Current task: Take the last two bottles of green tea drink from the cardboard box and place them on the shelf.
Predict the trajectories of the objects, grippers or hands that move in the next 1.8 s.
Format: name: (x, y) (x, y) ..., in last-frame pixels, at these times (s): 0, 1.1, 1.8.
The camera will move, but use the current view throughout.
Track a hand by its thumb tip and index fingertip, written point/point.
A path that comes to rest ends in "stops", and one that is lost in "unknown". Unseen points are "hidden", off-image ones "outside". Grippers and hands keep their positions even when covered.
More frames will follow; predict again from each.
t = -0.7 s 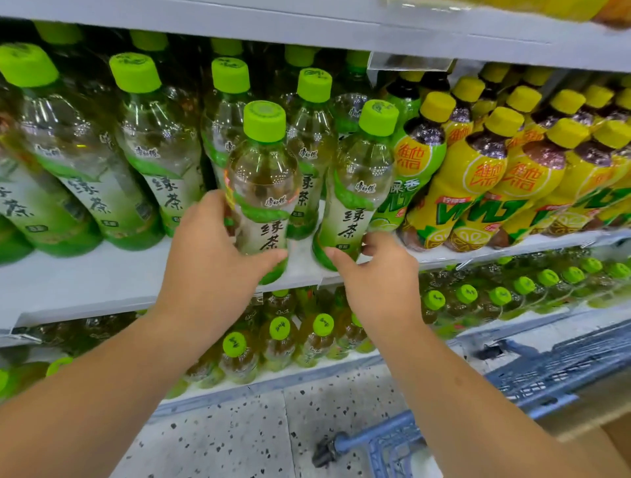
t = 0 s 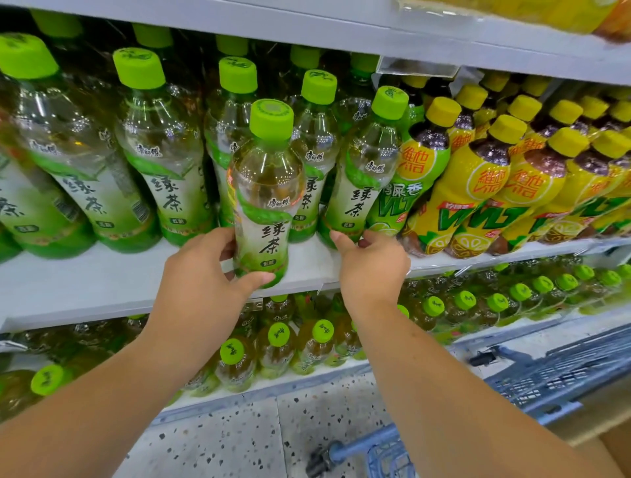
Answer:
green tea bottle with green cap: (265, 195) (204, 202) outside
green tea bottle with green cap: (364, 169) (298, 176) hidden
left hand: (273, 272)/(256, 242) (181, 292)/(176, 254) outside
right hand: (337, 229)/(357, 258) (172, 283)/(166, 254) outside

